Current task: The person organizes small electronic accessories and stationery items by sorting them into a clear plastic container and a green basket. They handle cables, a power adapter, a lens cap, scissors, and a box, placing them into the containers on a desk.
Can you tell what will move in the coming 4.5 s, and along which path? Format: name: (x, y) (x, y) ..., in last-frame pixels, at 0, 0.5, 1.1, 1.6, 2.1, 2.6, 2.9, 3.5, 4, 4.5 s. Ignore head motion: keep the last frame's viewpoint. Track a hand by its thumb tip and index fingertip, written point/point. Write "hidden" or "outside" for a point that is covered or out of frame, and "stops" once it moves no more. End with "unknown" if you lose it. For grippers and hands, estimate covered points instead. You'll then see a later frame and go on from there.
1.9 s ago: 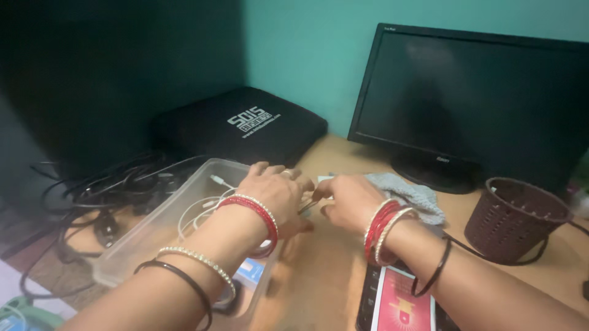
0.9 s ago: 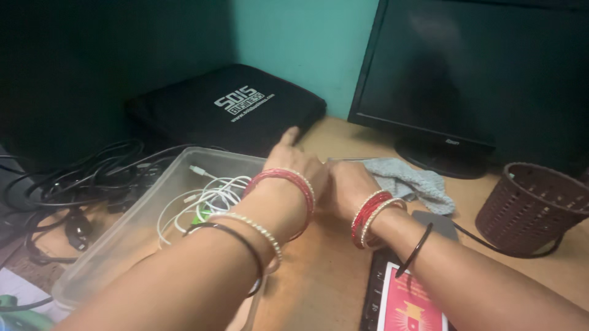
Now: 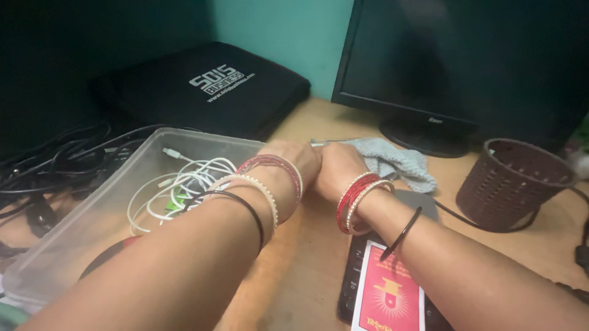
small dark grey box: (417, 204) (417, 204) (417, 204) (417, 204) (416, 197) (415, 190) (387, 163) (173, 205) hidden hidden
left hand: (303, 168)/(304, 160) (240, 131)/(236, 121) (111, 182)/(114, 148) (137, 179)/(140, 158) (295, 144)/(304, 125) (386, 174)/(394, 161) (356, 173)/(367, 146) (159, 240)/(173, 199) (151, 235)/(150, 219) (234, 193)/(236, 161)
right hand: (315, 170)/(311, 162) (269, 135)/(264, 135) (125, 178)/(139, 158) (149, 199)/(169, 190) (315, 140)/(321, 134) (416, 216)/(415, 175) (369, 173)/(398, 157) (169, 239)/(199, 201) (202, 237)/(196, 236) (243, 223)/(248, 210)

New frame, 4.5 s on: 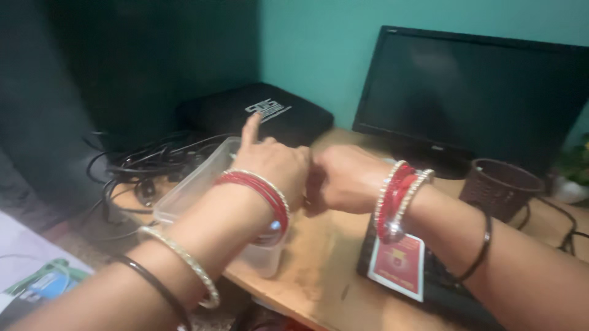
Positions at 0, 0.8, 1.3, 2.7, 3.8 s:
clear plastic container: (221, 202) (221, 202) (221, 202) (243, 203) outside
red card with white border: (399, 264) (396, 239) (286, 148) hidden hidden
left hand: (300, 193)/(301, 169) (382, 241)/(365, 201) (274, 136)/(268, 123) (207, 178)/(185, 143) outside
right hand: (312, 213)/(312, 207) (390, 217)/(384, 191) (303, 144)/(299, 121) (261, 174)/(258, 138) (72, 265)/(29, 260)

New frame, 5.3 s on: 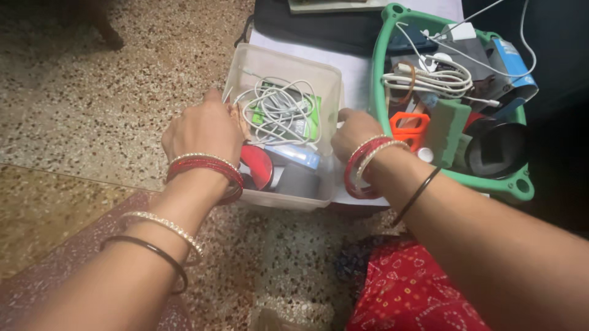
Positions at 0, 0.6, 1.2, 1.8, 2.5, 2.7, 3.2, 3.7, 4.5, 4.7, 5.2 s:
clear plastic container: (281, 129) (275, 126) (290, 117) (303, 113) (309, 114) (305, 108) (305, 98) (319, 94) (416, 78) stops
translucent plastic lid: hidden hidden (379, 80) (350, 73) (320, 88) (315, 83) (312, 75) (329, 69) (414, 69) stops
green plastic basket: (453, 103) (453, 103) (453, 103) (453, 103) (453, 103) (453, 103) (453, 103) (453, 103) (454, 131) (455, 125) (459, 142)
left hand: (233, 109)/(218, 107) (222, 114)/(209, 103) (243, 92)/(231, 90) (297, 75)/(280, 108) (261, 99)/(234, 68) (252, 102)/(239, 78) (259, 107)/(243, 87) (268, 92)/(245, 32) (442, 107)/(415, 86) (454, 110)/(409, 62) (443, 69)/(382, 63)
right hand: (345, 138)/(339, 124) (331, 137)/(337, 141) (377, 42)/(386, 28) (309, 116)/(306, 68) (322, 150)/(357, 98) (324, 156)/(349, 107) (330, 160)/(317, 100) (332, 131)/(337, 100) (513, 126)/(543, 126) (513, 124)/(560, 118) (569, 109)/(529, 133)

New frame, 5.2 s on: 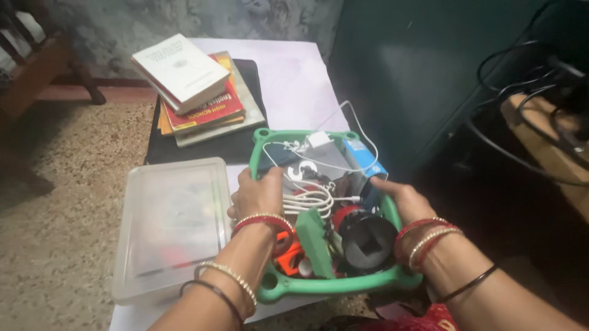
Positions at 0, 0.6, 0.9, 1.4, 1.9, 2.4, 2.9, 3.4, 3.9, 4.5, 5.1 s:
green plastic basket: (322, 216) (337, 209) (372, 196) (528, 209) outside outside outside outside outside stops
round black container with red base: (365, 241) (365, 241) (365, 241) (365, 241) (365, 241) (365, 241) (365, 241) (365, 241) outside outside outside
coiled white cable: (306, 199) (306, 199) (306, 199) (306, 199) (306, 199) (306, 199) (306, 199) (306, 199) outside hidden hidden
left hand: (284, 170)/(248, 169) (277, 132)/(256, 137) (318, 70)/(279, 109) outside/(481, 49) unknown
right hand: (376, 176)/(371, 194) (397, 152)/(410, 155) (459, 107)/(459, 122) outside outside unknown

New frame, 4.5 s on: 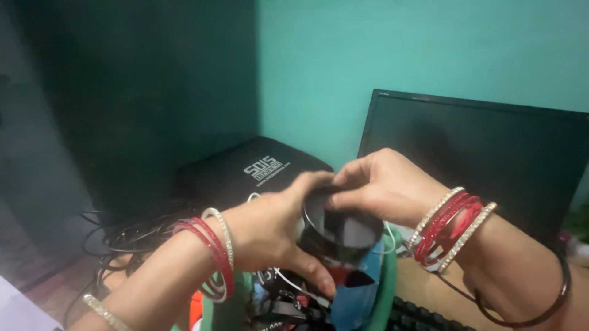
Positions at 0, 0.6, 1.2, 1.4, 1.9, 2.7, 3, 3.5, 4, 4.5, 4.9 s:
round black container with red base: (341, 230) (291, 182) (242, 192) (228, 194) (119, 204) outside outside hidden hidden hidden hidden
flat green plastic piece: (237, 303) (237, 303) (237, 303) (237, 303) (237, 303) hidden hidden hidden hidden (230, 246) (203, 226)
left hand: (328, 287)/(326, 177) (306, 224)/(271, 160) (273, 212)/(211, 169) (258, 213)/(196, 175) (171, 215)/(90, 178) outside outside outside (141, 249)/(117, 217) (249, 252)/(232, 210) (224, 214)/(216, 184)
right hand: (329, 197)/(330, 189) (318, 154)/(309, 160) (275, 243)/(271, 222) (266, 293)/(269, 244) (169, 227)/(167, 172) outside outside outside (127, 236)/(114, 195) (252, 239)/(256, 211) (251, 245)/(256, 226)

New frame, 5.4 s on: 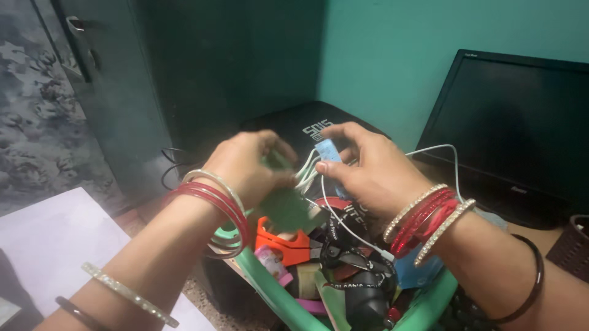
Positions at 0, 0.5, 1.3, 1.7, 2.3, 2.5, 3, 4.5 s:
flat green plastic piece: (285, 195) (300, 192) (284, 191) (305, 174) (311, 193) (311, 244) (316, 243) hidden
small light blue box: (332, 165) hidden hidden hidden (396, 172) (407, 144) (464, 155) hidden
orange-handled scissors: (294, 247) (294, 247) (309, 242) (322, 246) (381, 161) (389, 140) (398, 95) hidden
black lanyard with white lettering: (354, 257) (354, 257) (354, 257) (354, 257) (368, 197) (402, 199) (340, 169) (110, 197)
left hand: (288, 182)/(284, 163) (291, 171)/(276, 163) (263, 147)/(259, 150) (282, 154)/(282, 146) (299, 162)/(290, 162) (327, 193)/(308, 175) (320, 137)/(321, 138) (111, 189)/(136, 191)
right hand: (320, 167)/(324, 142) (340, 212)/(340, 207) (327, 240)/(335, 226) (340, 252)/(347, 233) (379, 194)/(389, 186) (372, 165)/(388, 169) (376, 112)/(385, 132) (114, 207)/(109, 207)

